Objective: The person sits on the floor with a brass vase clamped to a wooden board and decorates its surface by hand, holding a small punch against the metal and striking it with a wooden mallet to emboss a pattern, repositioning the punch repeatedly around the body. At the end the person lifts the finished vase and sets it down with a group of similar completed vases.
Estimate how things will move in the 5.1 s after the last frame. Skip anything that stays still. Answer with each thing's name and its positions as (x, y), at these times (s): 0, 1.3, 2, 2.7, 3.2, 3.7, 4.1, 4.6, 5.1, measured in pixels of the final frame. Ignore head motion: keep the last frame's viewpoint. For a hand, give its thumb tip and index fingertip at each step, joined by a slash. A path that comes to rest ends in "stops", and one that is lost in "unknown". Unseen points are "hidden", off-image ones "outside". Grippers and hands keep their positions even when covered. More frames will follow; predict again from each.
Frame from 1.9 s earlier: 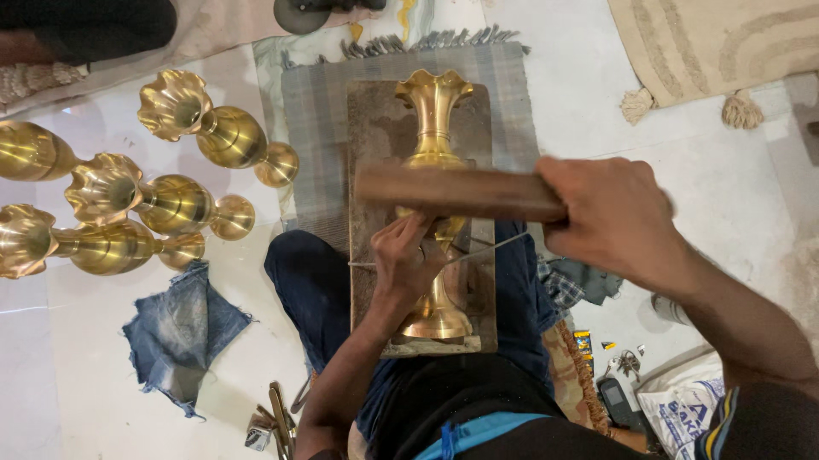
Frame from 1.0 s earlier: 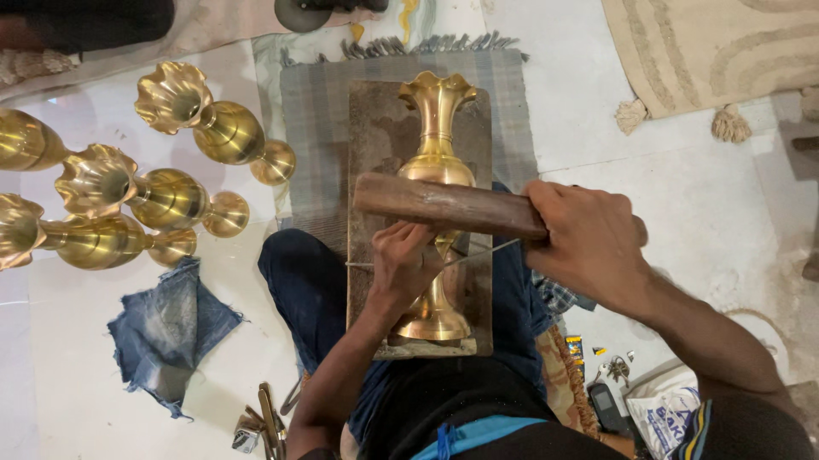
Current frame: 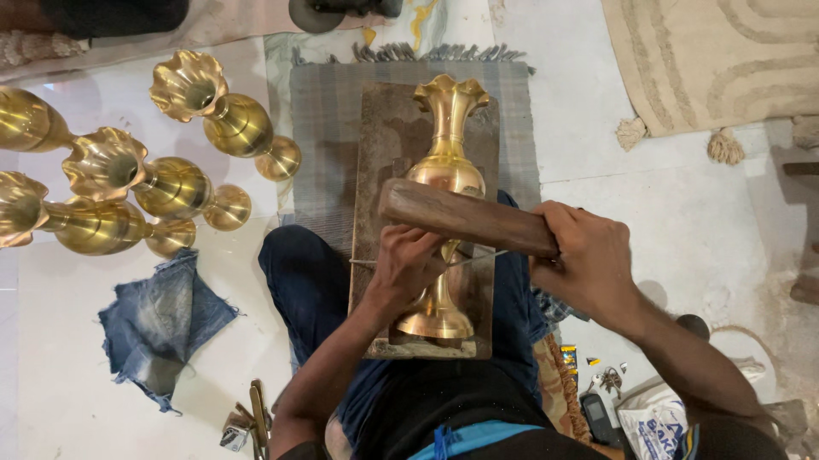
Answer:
wooden mallet stick: (484, 222) (522, 226) (508, 213) (500, 211) (486, 226) (499, 179) (474, 168) (447, 169) (473, 195)
left hand: (441, 242)/(450, 231) (438, 230)/(467, 198) (432, 236)/(460, 201) (434, 241)/(447, 227) (436, 246)/(449, 231) (432, 204)/(432, 188) (434, 211)/(435, 193) (434, 220)/(441, 197) (436, 226)/(447, 207)
right hand: (531, 253)/(529, 223) (562, 272)/(566, 249) (558, 258)/(566, 236) (538, 255)/(545, 233) (549, 263)/(545, 233) (513, 239)/(526, 221) (557, 199)/(550, 171) (520, 210)/(517, 182) (547, 221)/(540, 194)

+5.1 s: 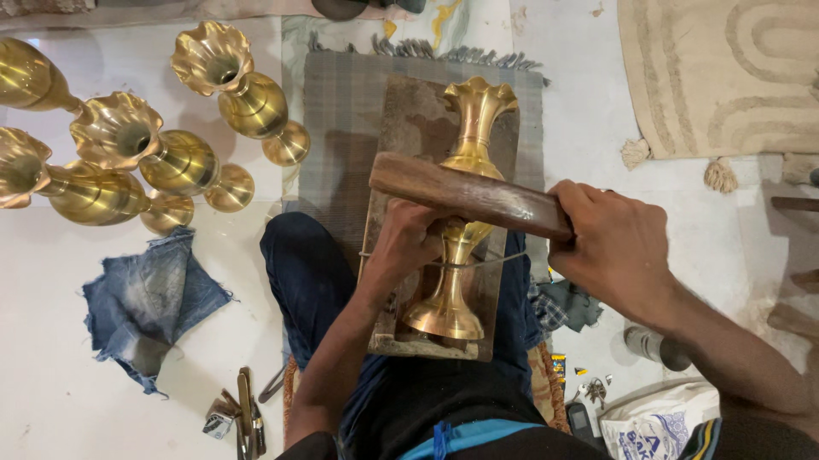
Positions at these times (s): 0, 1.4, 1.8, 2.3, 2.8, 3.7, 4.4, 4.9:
brass vase with fluted rim: (465, 208) (466, 209) (464, 205) (464, 205) (464, 205) (464, 205) (464, 205) (446, 190)
wooden mallet stick: (493, 201) (475, 203) (547, 177) (531, 294) (538, 278) hidden (543, 289) (543, 289)
small metal punch: hidden hidden (332, 225) (267, 300) (328, 317) (335, 345) (355, 285) hidden
grey securing cord: (458, 266) (458, 266) (458, 266) (458, 266) (458, 266) (467, 248) (472, 345) (482, 336)
left hand: (447, 228)/(461, 210) (438, 228)/(454, 212) (351, 217)/(337, 214) (279, 280)/(264, 275) (335, 312)/(340, 308) (347, 331)/(358, 323) (384, 276)/(372, 272) (433, 236)/(383, 206)
right hand: (564, 232)/(560, 205) (549, 240)/(550, 207) (522, 230)/(534, 221) (502, 307)/(506, 307) (516, 277)/(528, 246) (577, 158)/(554, 176) (501, 352)/(511, 331) (478, 321)/(473, 297)

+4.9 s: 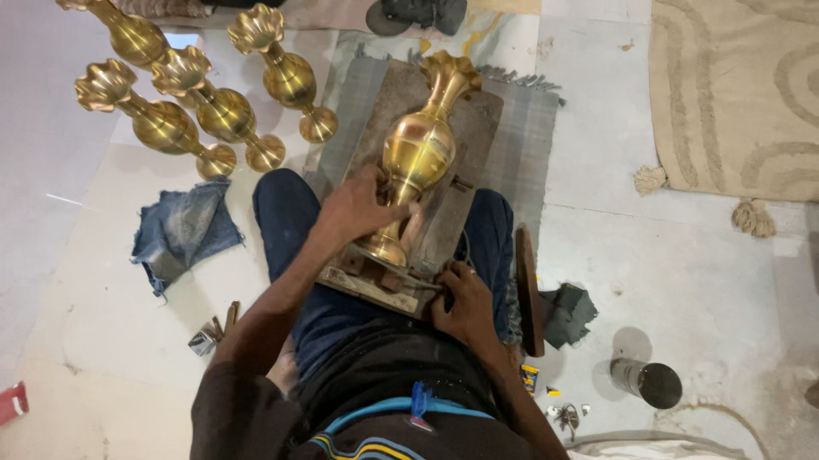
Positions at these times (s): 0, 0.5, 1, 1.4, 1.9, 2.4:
brass vase with fluted rim: (418, 155) (373, 110) (134, 217) (125, 273) (109, 270) (114, 269)
grey securing cord: (420, 280) (401, 267) (372, 249) (356, 246) (354, 244) (343, 232)
left hand: (415, 208)/(379, 178) (387, 211)/(397, 174) (243, 225)/(228, 206) (194, 245)/(170, 245) (160, 243)/(133, 248) (240, 158)/(183, 154)
right hand: (431, 281)/(432, 259) (474, 268)/(472, 274) (470, 210)/(472, 205) (458, 212)/(470, 208) (454, 205)/(473, 209) (453, 205)/(457, 209)

